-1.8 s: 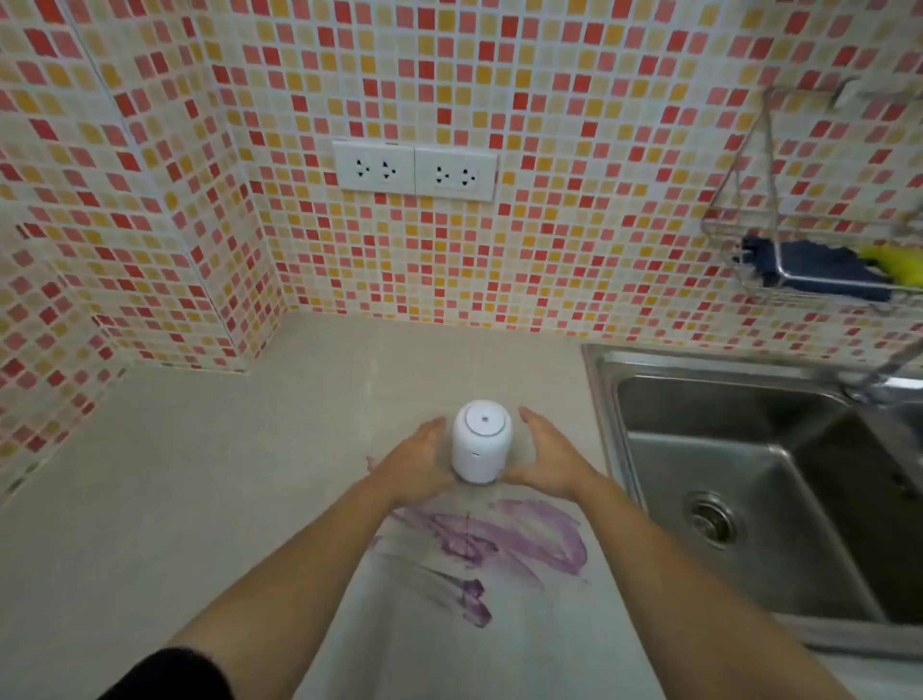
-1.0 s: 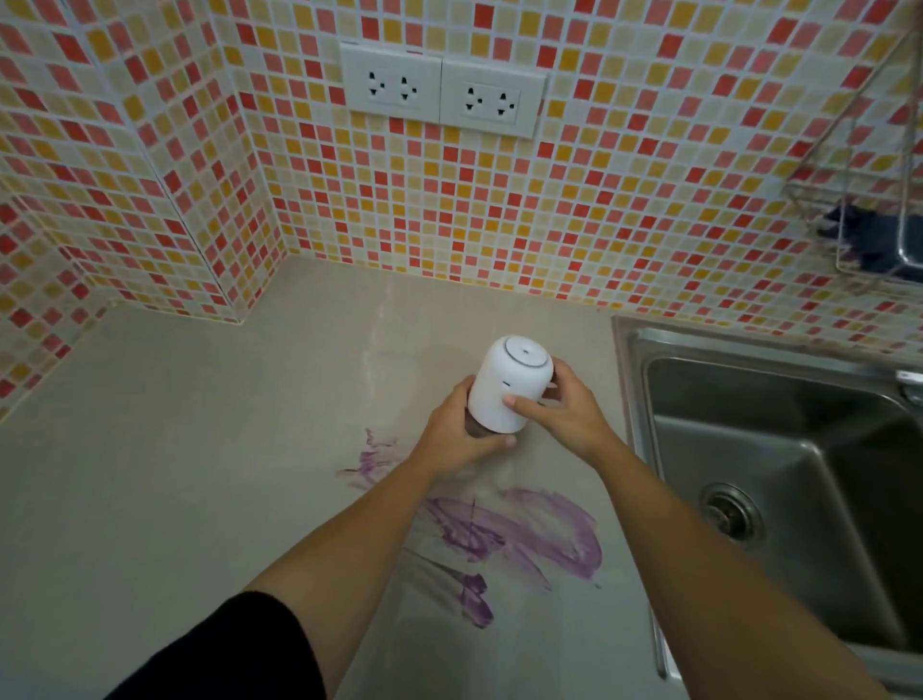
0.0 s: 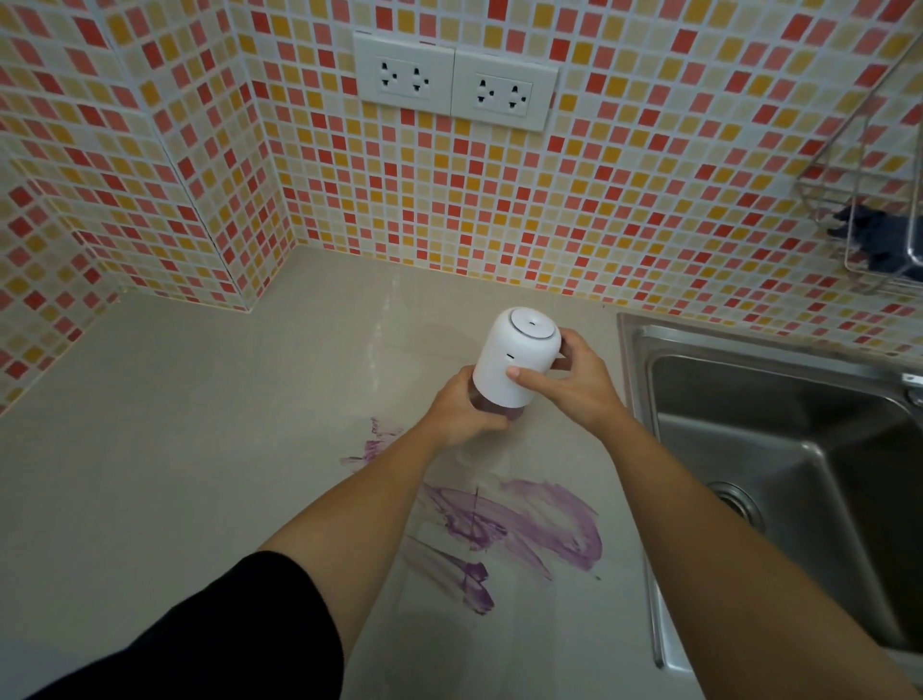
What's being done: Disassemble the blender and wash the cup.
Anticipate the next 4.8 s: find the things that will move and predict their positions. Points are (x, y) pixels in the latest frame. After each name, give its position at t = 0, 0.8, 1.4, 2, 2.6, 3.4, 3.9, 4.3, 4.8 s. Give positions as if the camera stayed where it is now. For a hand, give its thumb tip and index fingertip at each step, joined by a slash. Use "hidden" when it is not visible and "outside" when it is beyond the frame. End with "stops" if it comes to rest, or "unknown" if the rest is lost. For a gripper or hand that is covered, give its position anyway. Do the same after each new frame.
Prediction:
white blender motor housing: (516, 358) (549, 383) (532, 389) (519, 402) stops
clear blender cup: (495, 406) (456, 373) (456, 350) (514, 283) (855, 445) (877, 440) outside outside outside
left hand: (513, 421)/(494, 372) (469, 415)/(442, 368) (471, 392)/(445, 343) (534, 339)/(503, 270) (863, 490)/(839, 408) (865, 461)/(873, 408) outside outside outside/(920, 425)
right hand: (511, 367)/(538, 328) (548, 408)/(592, 377) (511, 431)/(549, 381) (533, 458)/(579, 378) (902, 503)/outside outside outside outside outside

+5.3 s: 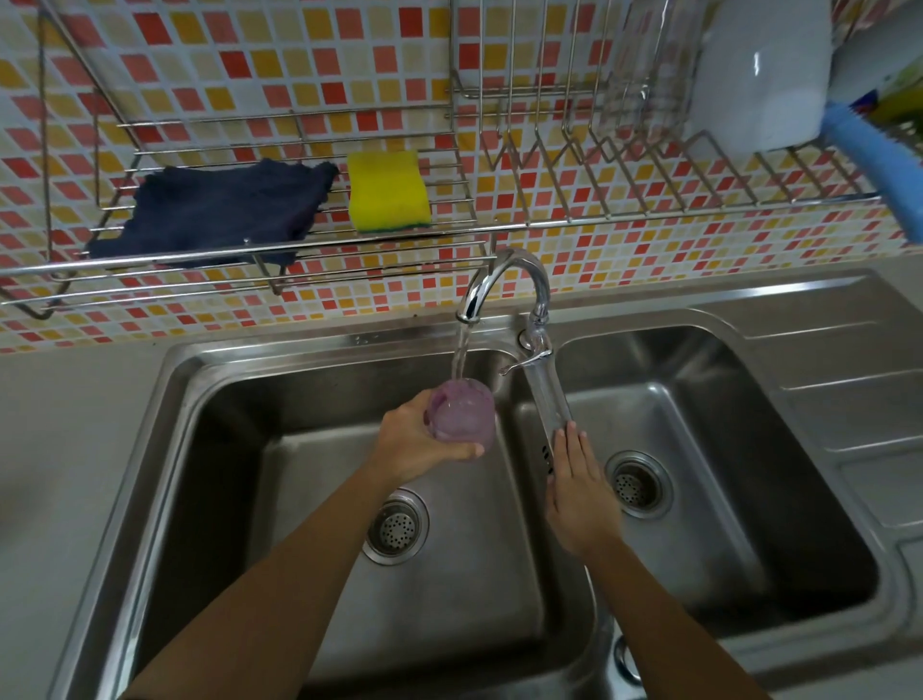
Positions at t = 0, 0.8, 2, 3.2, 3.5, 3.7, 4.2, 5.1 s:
clear blender cup: (461, 414) (446, 421) (433, 431) (345, 430) (298, 433) (251, 448) (239, 452) (355, 502)
yellow sponge: (387, 189) (387, 189) (387, 189) (387, 189) (387, 189) (376, 173) (338, 286) (405, 488)
left hand: (481, 452)/(455, 396) (465, 465)/(444, 405) (442, 477)/(426, 409) (367, 479)/(336, 389) (324, 496)/(305, 384) (279, 510)/(261, 394) (263, 530)/(243, 388) (365, 582)/(357, 406)
right hand: (555, 474)/(564, 431) (554, 437)/(565, 405) (545, 444)/(560, 407) (548, 366)/(554, 342) (390, 155)/(430, 97) (319, 214)/(377, 141) (321, 402)/(296, 269) (411, 497)/(416, 497)

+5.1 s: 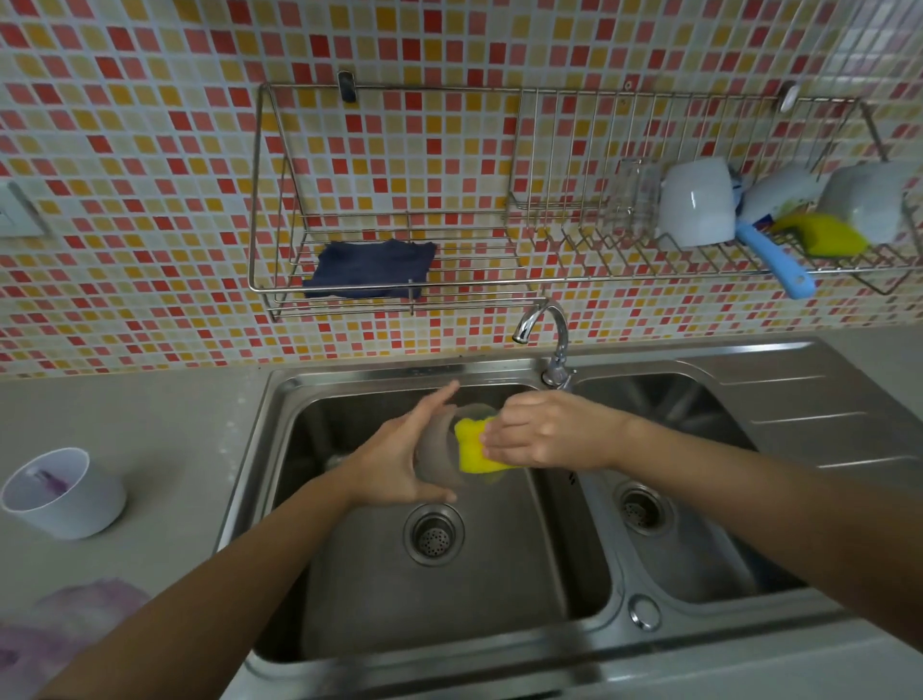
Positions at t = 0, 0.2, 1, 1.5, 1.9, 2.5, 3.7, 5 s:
clear blender cup: (454, 445) (462, 434) (464, 418) (462, 424) (478, 420) (475, 424) (479, 411) (440, 396)
yellow sponge: (482, 445) (488, 452) (493, 422) (498, 445) (504, 441) (507, 441) (508, 423) (487, 238)
left hand: (461, 497)/(457, 384) (454, 474)/(453, 394) (466, 468)/(447, 375) (460, 459)/(449, 386) (479, 464)/(459, 390) (474, 461)/(454, 389) (496, 457)/(459, 385) (466, 440)/(417, 375)
right hand: (497, 431)/(495, 440) (504, 459)/(482, 463) (516, 424)/(514, 438) (525, 459)/(498, 458) (534, 451)/(516, 452) (523, 466)/(505, 448) (536, 431)/(512, 436) (485, 240)/(488, 208)

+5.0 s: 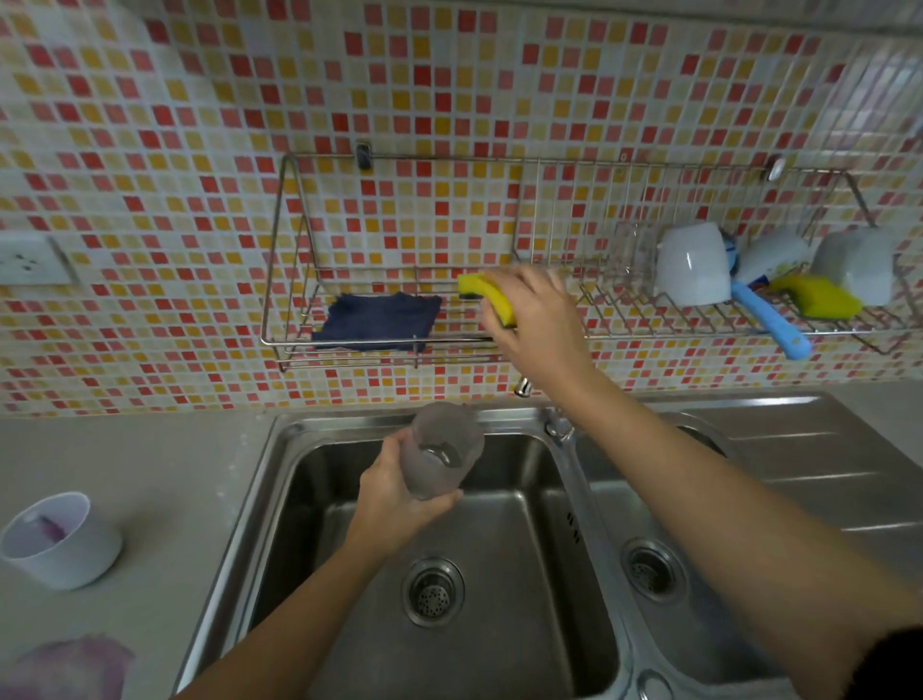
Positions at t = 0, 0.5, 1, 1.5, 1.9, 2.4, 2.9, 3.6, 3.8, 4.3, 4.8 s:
clear blender cup: (440, 449) (389, 450) (482, 463) (513, 422) (515, 435) (530, 445) (516, 457) (517, 455) (515, 452) (522, 444) (498, 494)
yellow sponge: (489, 296) (470, 298) (483, 313) stops
left hand: (465, 495)/(418, 427) (429, 499)/(379, 434) (501, 527)/(465, 455) (528, 460)/(484, 425) (524, 469)/(487, 440) (534, 484)/(501, 445) (523, 495)/(492, 454) (521, 499)/(497, 450) (518, 500)/(498, 449) (524, 489)/(502, 439) (495, 536)/(479, 483)
right hand: (487, 300)/(490, 269) (444, 301)/(476, 284) (617, 395)/(630, 374) (551, 467)/(549, 420) (554, 475)/(550, 445) (569, 505)/(582, 472) (573, 505)/(581, 474) (585, 461)/(585, 430) (555, 449)/(533, 419) (567, 420)/(559, 417) (561, 523)/(580, 489)

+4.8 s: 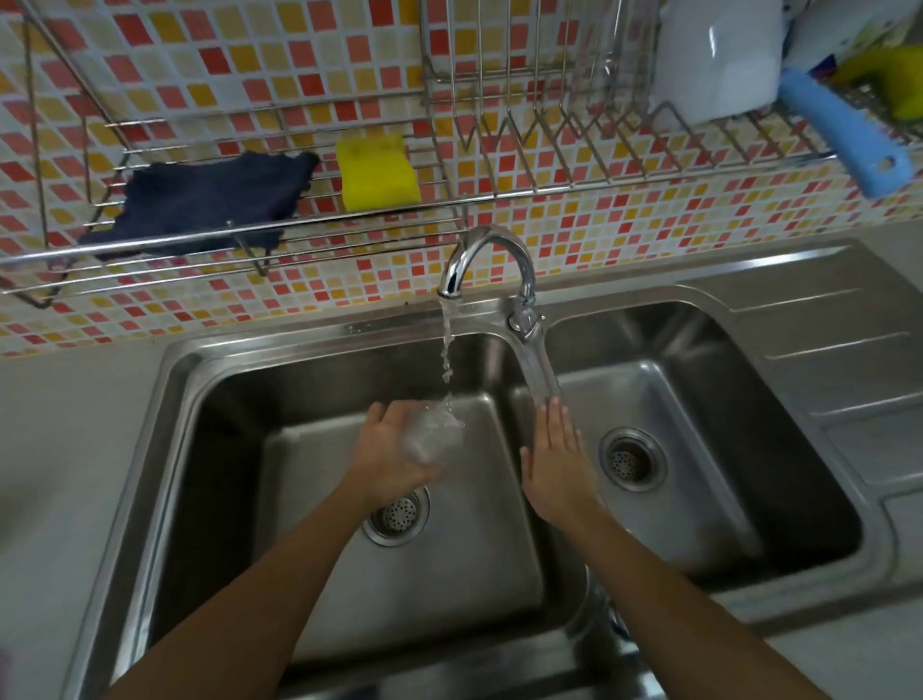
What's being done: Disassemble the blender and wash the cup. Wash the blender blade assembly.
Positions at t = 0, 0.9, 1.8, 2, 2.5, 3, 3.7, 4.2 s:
clear blender cup: (430, 434) (365, 430) outside outside outside stops
small white blender blade shaft: hidden outside outside outside outside outside outside (89, 409)
left hand: (443, 471)/(422, 408) (364, 462)/(349, 390) outside outside outside outside outside outside/(13, 442)
right hand: (526, 440)/(549, 398) (490, 442)/(510, 399) (28, 550)/(96, 482) (27, 553)/(102, 486) outside outside outside (295, 155)/(339, 92)

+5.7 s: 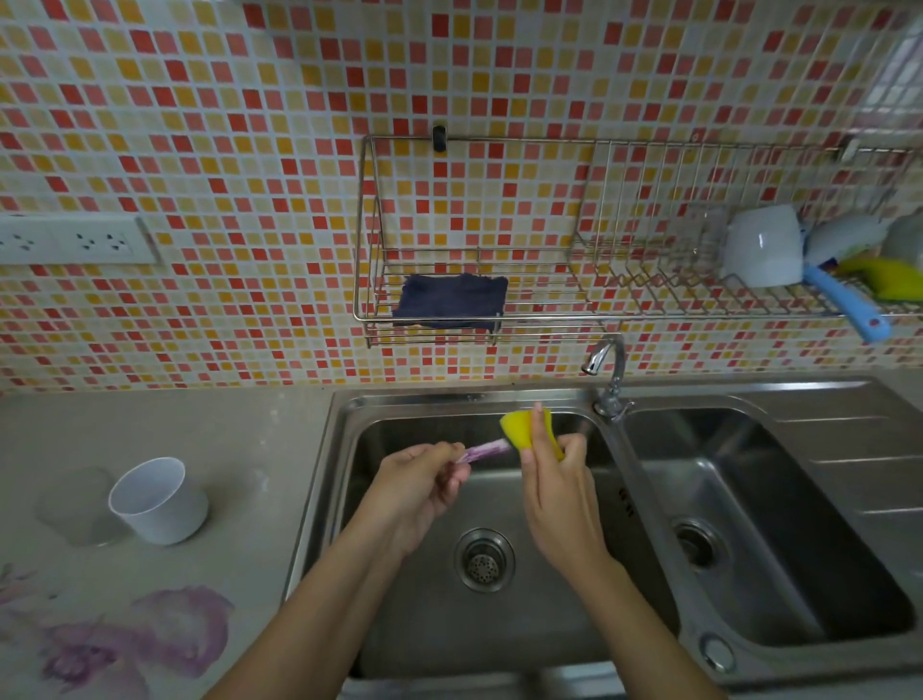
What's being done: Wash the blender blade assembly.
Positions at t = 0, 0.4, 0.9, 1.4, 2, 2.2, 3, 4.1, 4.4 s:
yellow sponge: (529, 432) (527, 445) (557, 445) (550, 460) (552, 456) (559, 464) (579, 472) (585, 461) (568, 467)
small white blender blade shaft: (482, 452) (486, 460) (509, 464) (517, 476) (519, 475) (526, 479) (496, 479) (511, 473) (521, 474)
left hand: (462, 448)/(471, 452) (480, 459)/(485, 460) (506, 466)/(508, 455) (514, 481)/(513, 469) (517, 478)/(516, 468) (520, 478)/(518, 470) (490, 462)/(479, 424) (508, 484)/(509, 469) (522, 486)/(522, 472)
right hand: (512, 453)/(527, 398) (526, 458)/(543, 407) (549, 458)/(565, 411) (543, 470)/(558, 427) (545, 470)/(559, 425) (546, 474)/(563, 429) (583, 489)/(602, 448) (589, 485)/(611, 435) (562, 484)/(582, 433)

